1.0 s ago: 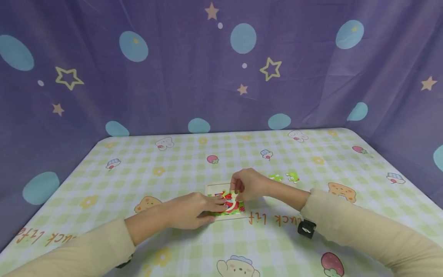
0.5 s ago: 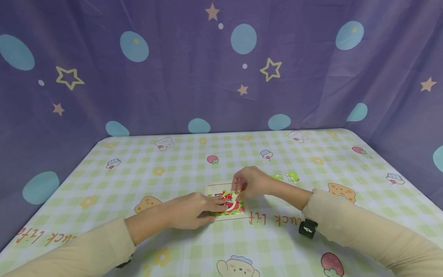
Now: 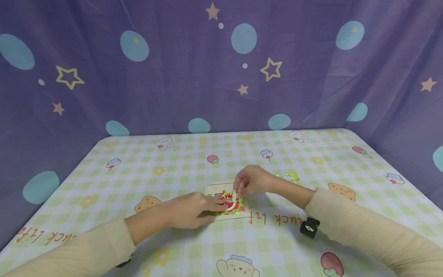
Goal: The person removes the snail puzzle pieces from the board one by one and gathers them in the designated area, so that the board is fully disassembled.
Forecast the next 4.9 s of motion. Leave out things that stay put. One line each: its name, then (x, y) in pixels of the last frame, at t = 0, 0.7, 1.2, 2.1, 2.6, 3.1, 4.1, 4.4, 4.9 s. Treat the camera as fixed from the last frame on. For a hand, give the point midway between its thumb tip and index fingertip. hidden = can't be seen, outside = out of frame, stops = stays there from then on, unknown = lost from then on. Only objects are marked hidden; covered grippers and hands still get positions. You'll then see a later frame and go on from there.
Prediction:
white, green and red puzzle piece: (237, 195) (243, 195) (264, 194) (296, 191) (298, 190) stops
right hand: (232, 194) (238, 191) (259, 189) (289, 186) (292, 186) (294, 188) (256, 179) (239, 183) (223, 194)

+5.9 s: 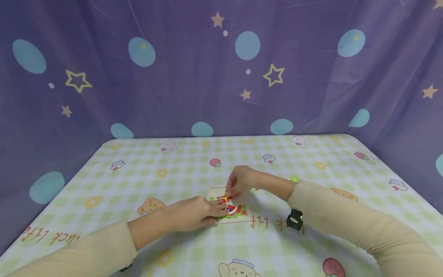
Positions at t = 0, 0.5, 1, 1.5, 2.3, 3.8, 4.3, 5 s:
red and yellow striped puzzle piece: (226, 201) (226, 201) (234, 195) (251, 194) (273, 194) (282, 198) stops
left hand: (219, 218) (219, 218) (219, 218) (219, 218) (218, 217) (214, 218) (210, 219) (210, 221)
right hand: (224, 195) (222, 196) (231, 190) (244, 188) (266, 191) (275, 188) (253, 189) (228, 196)

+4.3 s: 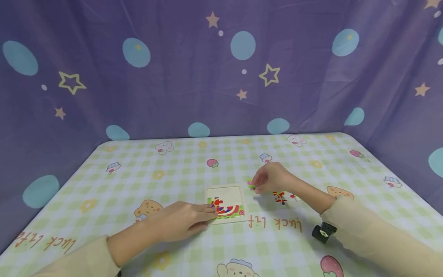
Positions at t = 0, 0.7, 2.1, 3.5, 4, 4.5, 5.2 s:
green-edged puzzle piece with red patch: (215, 202) (215, 202) (216, 202) (243, 191) (254, 194) (257, 196) (256, 198)
right hand: (250, 189) (226, 196) (211, 198) (239, 187) (252, 191) (255, 194) (241, 200)

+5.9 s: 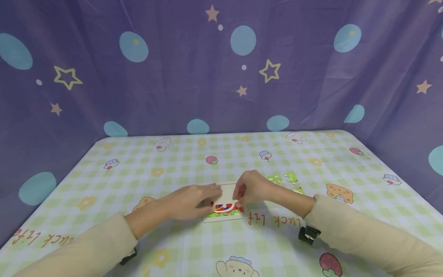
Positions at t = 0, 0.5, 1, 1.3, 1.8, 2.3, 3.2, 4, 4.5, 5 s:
green corner puzzle piece with red flower: (238, 209) (238, 209) (239, 208) (239, 208) (238, 207) (237, 206) (258, 208) (302, 208) stops
right hand: (230, 203) (232, 204) (232, 204) (232, 205) (231, 203) (232, 203) (252, 203) (292, 204) (297, 202) (293, 194)

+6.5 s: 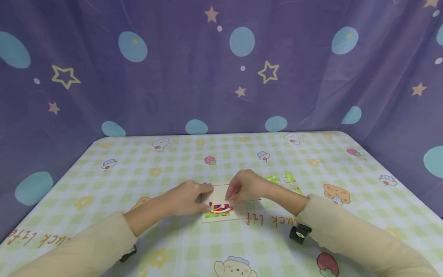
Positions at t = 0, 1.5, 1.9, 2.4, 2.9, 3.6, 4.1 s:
red, white and blue striped puzzle piece: (224, 209) (223, 209) (223, 208) (233, 209) (248, 214) (278, 213) (284, 210)
right hand: (224, 202) (222, 207) (223, 205) (233, 205) (247, 209) (275, 209) (281, 206)

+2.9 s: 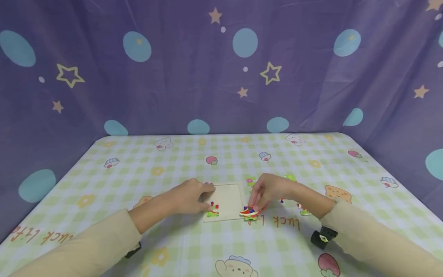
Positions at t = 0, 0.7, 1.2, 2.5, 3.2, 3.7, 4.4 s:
red, white and blue striped puzzle piece: (249, 214) (280, 213) (286, 210) (285, 211) hidden hidden hidden
right hand: (248, 209) (276, 209) (282, 206) (238, 201) (215, 203) (212, 206) (212, 205)

